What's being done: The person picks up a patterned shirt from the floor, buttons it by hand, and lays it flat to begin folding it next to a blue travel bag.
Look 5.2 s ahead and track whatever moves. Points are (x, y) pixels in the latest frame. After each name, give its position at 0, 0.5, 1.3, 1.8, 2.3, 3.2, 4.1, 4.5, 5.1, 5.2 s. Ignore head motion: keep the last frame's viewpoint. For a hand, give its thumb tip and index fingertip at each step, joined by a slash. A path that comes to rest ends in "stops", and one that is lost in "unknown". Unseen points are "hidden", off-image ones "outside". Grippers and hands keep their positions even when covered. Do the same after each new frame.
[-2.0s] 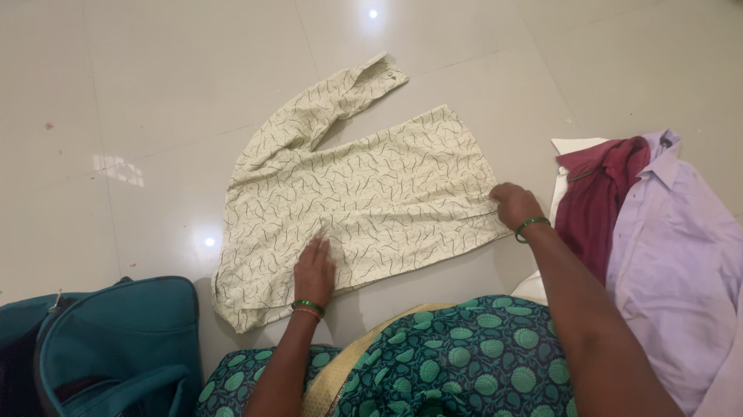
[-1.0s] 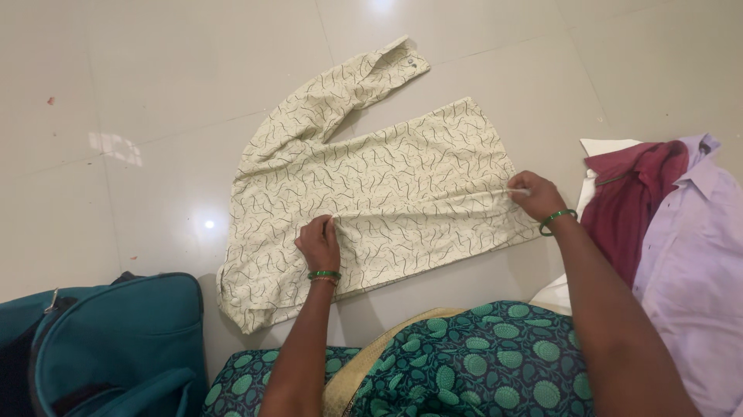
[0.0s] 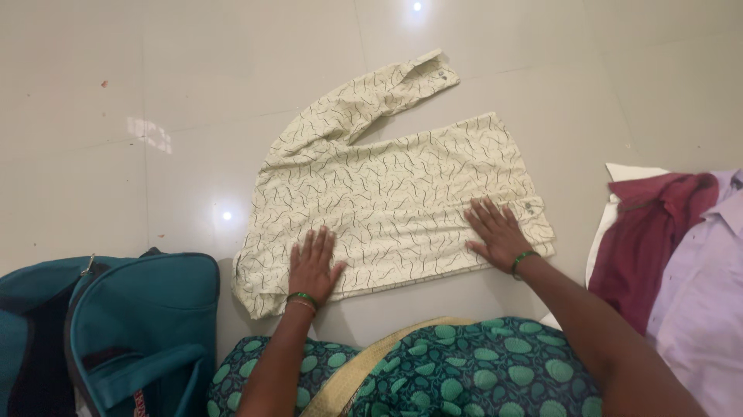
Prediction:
cream patterned shirt: (389, 212) (388, 213) (387, 209) (388, 207) (388, 210) (390, 211) (379, 219) (377, 232) stops
left hand: (347, 261)/(335, 231) (439, 252)/(431, 223) (313, 263)/(296, 241) (291, 281)/(281, 289) (284, 280)/(283, 285) (346, 264)/(341, 237) (349, 294)/(360, 281) (369, 301)/(366, 293) (453, 289)/(464, 266) (452, 289)/(462, 266)
right hand: (467, 243)/(467, 211) (480, 235)/(486, 197) (477, 242)/(478, 208) (477, 242)/(480, 208) (477, 244)/(480, 210) (477, 244)/(479, 209) (484, 253)/(481, 234) (493, 229)/(493, 228) (492, 180)/(496, 181) (496, 167)/(500, 166)

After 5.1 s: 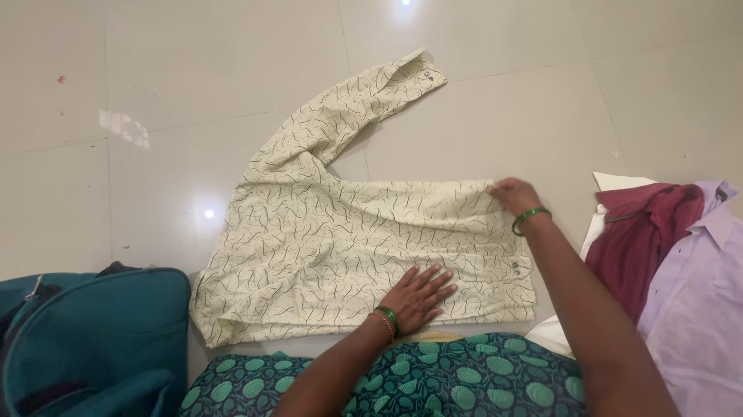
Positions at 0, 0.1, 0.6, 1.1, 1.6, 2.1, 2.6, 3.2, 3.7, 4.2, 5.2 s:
cream patterned shirt: (362, 246) (362, 244) (362, 244) (359, 240) (368, 246) (364, 242) (369, 238) (359, 251) (370, 287) (357, 284) (358, 267)
left hand: (443, 311)/(455, 285) (442, 310)/(454, 285) (441, 310)/(454, 286) (333, 221)/(326, 196) (324, 228)/(317, 201) (273, 196)/(257, 172) (278, 143)/(254, 132) (238, 185)/(244, 183) (241, 302)/(248, 296) (238, 255)/(246, 251) (258, 251)/(238, 237)
right hand: (487, 191)/(491, 193) (492, 178)/(496, 176) (498, 154)/(506, 148) (353, 239)/(353, 205) (489, 185)/(513, 159) (465, 180)/(479, 148) (482, 176)/(481, 164) (493, 229)/(490, 221) (500, 293)/(488, 280) (365, 247)/(366, 221) (381, 174)/(392, 155)

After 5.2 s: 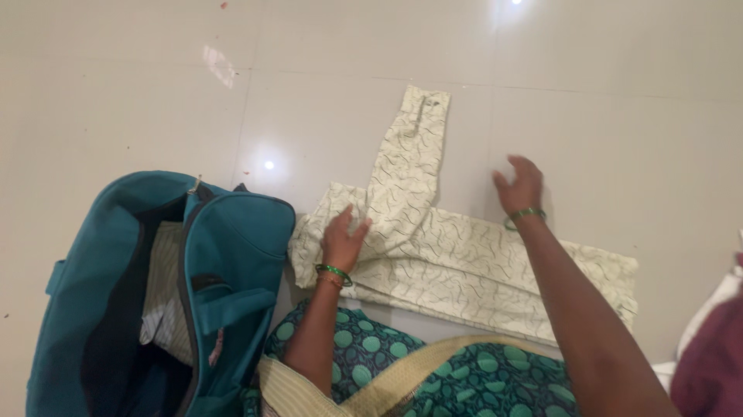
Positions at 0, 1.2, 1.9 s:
cream patterned shirt: (462, 261) (458, 270) (459, 298)
left hand: (367, 220)/(348, 202) (368, 262)/(366, 211) (336, 266)/(361, 258)
right hand: (496, 176)/(512, 159) (511, 413)/(501, 408) outside

